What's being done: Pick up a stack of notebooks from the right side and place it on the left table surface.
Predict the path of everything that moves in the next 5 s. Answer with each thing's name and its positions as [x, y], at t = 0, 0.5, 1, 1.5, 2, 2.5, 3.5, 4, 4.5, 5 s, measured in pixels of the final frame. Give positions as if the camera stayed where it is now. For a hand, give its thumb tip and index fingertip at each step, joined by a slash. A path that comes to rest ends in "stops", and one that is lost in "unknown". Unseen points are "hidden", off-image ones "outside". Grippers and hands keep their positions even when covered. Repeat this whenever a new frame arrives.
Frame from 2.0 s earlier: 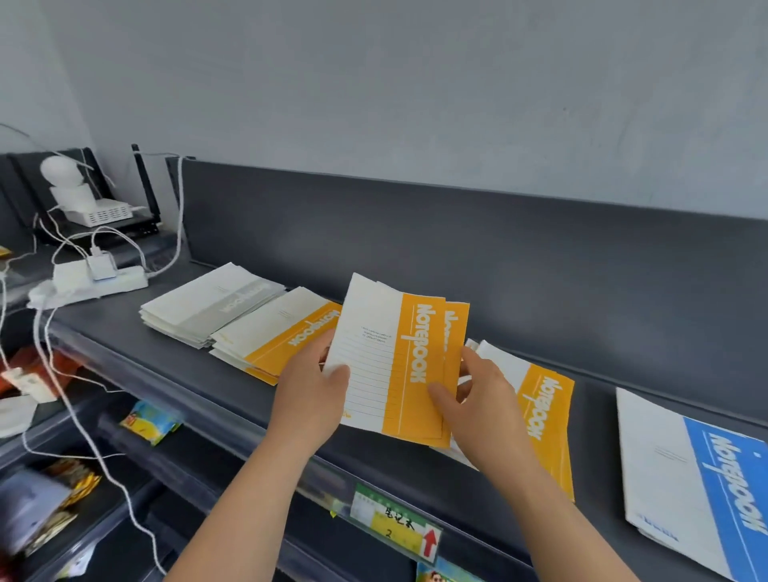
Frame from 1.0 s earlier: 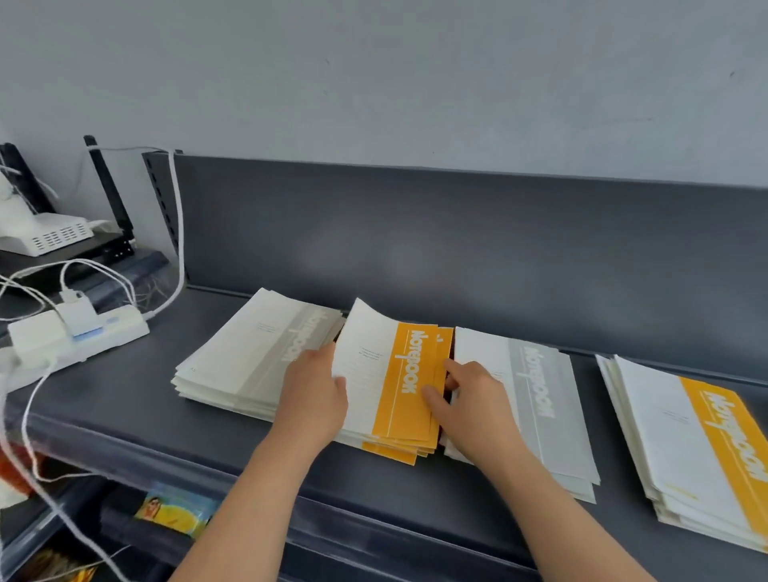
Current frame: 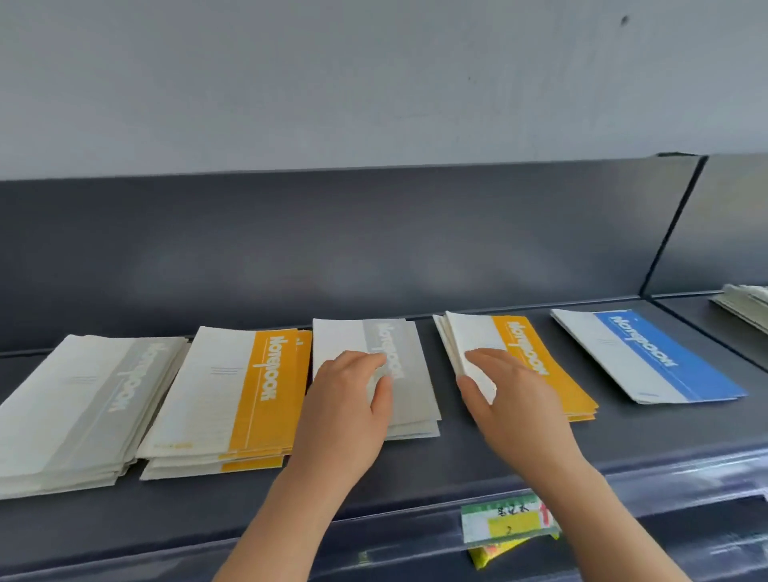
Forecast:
gray and white notebook: hidden outside outside outside outside outside [759, 318] [590, 325] [467, 342] [374, 358]
left hand: [388, 365]/[390, 338] [629, 362]/[615, 344] [766, 333]/[750, 323] outside outside outside [753, 338]/[747, 309] [594, 338]/[606, 306] [462, 363]/[466, 324] [340, 369]/[339, 333]
right hand: [462, 374]/[463, 353] [715, 373]/[700, 350] outside outside outside outside outside [643, 333]/[625, 307] [524, 341]/[511, 316] [425, 361]/[426, 357]

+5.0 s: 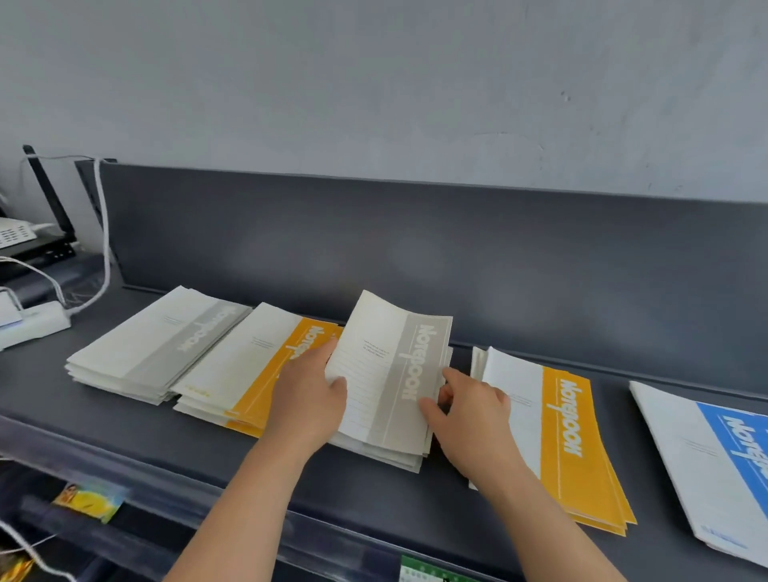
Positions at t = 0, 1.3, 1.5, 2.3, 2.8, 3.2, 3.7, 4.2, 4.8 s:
gray and white notebook: [386, 372] [354, 373] stops
yellow and white notebooks: outside outside outside outside outside outside outside [635, 436] [493, 396]
left hand: [339, 372]/[351, 338] [672, 448]/[665, 422] outside outside outside outside outside [719, 511]/[735, 461] [501, 422]/[505, 388]
right hand: [427, 391]/[433, 387] outside outside outside outside outside outside outside [606, 453]/[612, 452]

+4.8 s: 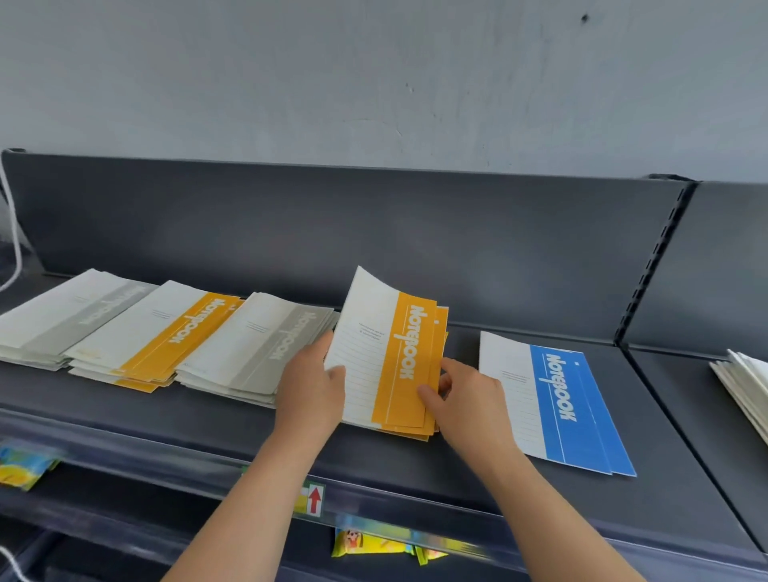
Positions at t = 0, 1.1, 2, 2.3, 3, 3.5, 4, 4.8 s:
yellow and white notebooks: [386, 355] [328, 351] stops
gray and white notebooks: [754, 382] [754, 382] [764, 441] [753, 438] [631, 392] [419, 382] [288, 367] [258, 342]
left hand: [340, 360]/[349, 335] [651, 400]/[631, 371] outside outside [660, 421]/[669, 393] [391, 409]/[413, 385] [223, 387]/[246, 360] [217, 339]/[220, 320]
right hand: [419, 379]/[430, 379] outside outside outside [761, 422]/[754, 381] [478, 397]/[479, 358] [318, 378]/[329, 348] [281, 347]/[298, 354]

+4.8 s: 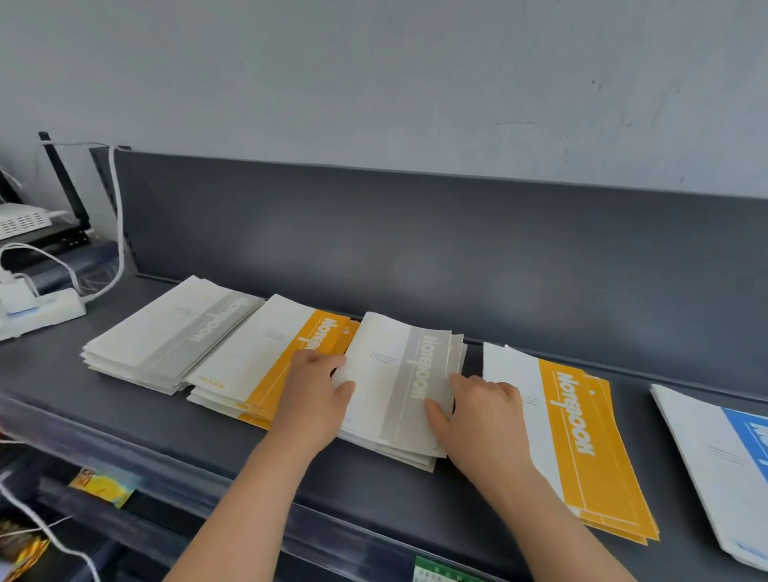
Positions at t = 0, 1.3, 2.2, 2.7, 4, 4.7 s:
yellow and white notebooks: outside outside outside outside outside [563, 445]
left hand: [351, 375]/[348, 350] outside outside outside outside [606, 555]/[629, 503]
right hand: [430, 392]/[447, 402] outside outside outside outside [741, 531]/[725, 458]

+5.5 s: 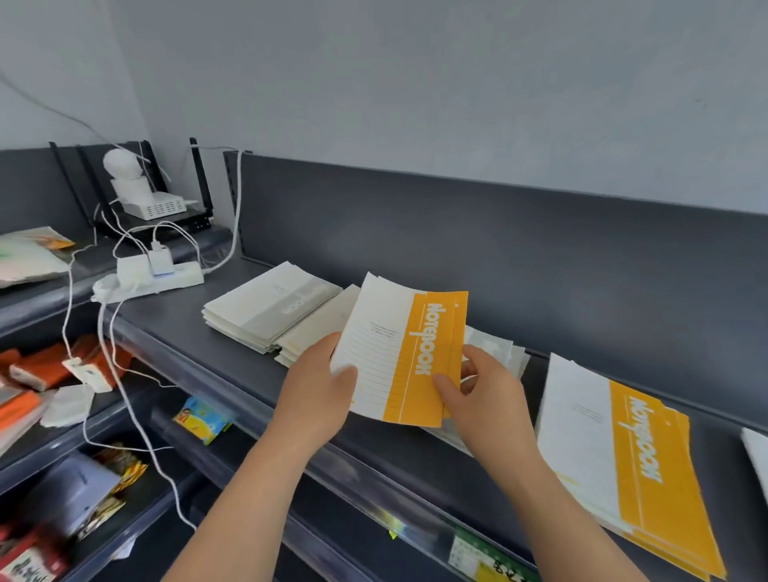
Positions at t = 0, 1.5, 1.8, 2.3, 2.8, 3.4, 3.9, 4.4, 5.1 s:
yellow and white notebooks: [398, 350] [364, 326] stops
left hand: [347, 359]/[371, 340] [528, 400]/[537, 369] [731, 499]/[723, 469] outside outside outside outside outside outside
right hand: [436, 366]/[447, 344] [626, 465]/[650, 450] outside outside outside outside outside outside outside

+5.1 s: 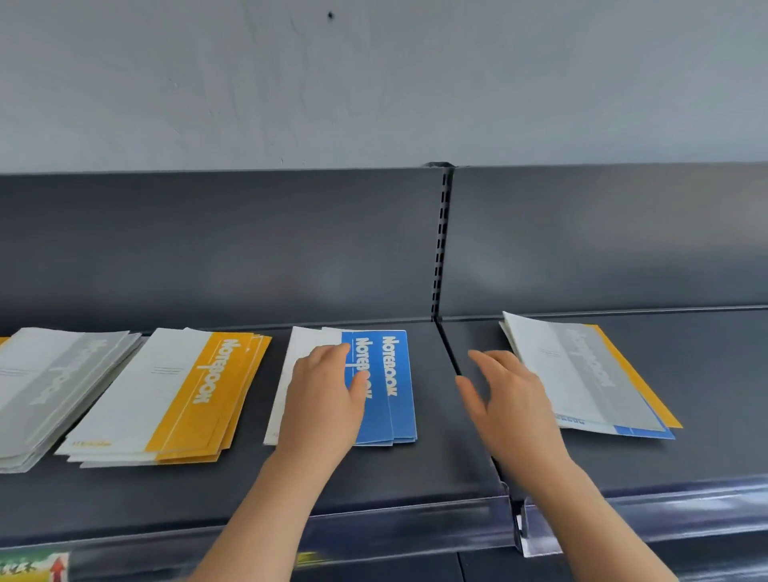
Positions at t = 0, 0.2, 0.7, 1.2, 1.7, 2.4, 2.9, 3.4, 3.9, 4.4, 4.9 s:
gray and white notebooks: [576, 372] [576, 372] [533, 377] [524, 365] [478, 351] [177, 406] outside outside outside outside outside
left hand: [365, 361]/[347, 333] [454, 356]/[446, 337] [528, 385]/[523, 370] [522, 381]/[523, 368] [467, 367]/[466, 347] [85, 463]/[87, 406] outside outside outside outside outside
right hand: [461, 378]/[469, 355] [559, 374]/[565, 360] [619, 397]/[617, 406] [627, 387]/[626, 402] [554, 374]/[548, 349] [230, 415]/[228, 387] [30, 404]/[47, 367] outside outside outside outside

